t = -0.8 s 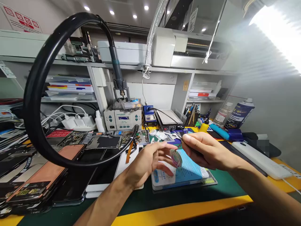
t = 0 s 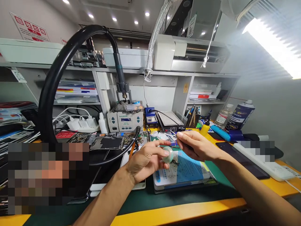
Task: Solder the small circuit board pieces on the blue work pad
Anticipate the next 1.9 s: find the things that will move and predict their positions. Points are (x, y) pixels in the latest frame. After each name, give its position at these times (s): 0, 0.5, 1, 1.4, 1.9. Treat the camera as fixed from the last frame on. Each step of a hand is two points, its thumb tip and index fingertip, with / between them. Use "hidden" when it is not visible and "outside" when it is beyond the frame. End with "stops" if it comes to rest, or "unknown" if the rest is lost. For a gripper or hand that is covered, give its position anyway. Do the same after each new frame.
small green spool of solder wire: (167, 155) (165, 159) (165, 155) (165, 165) hidden
left hand: (171, 154)/(172, 144) (166, 146)/(172, 154) (166, 147)/(171, 151) (176, 159)/(175, 152) (177, 149)/(173, 154)
right hand: (177, 133)/(182, 149) (177, 139)/(181, 156) (180, 137)/(184, 154) (178, 141)/(183, 158) (174, 145)/(179, 163)

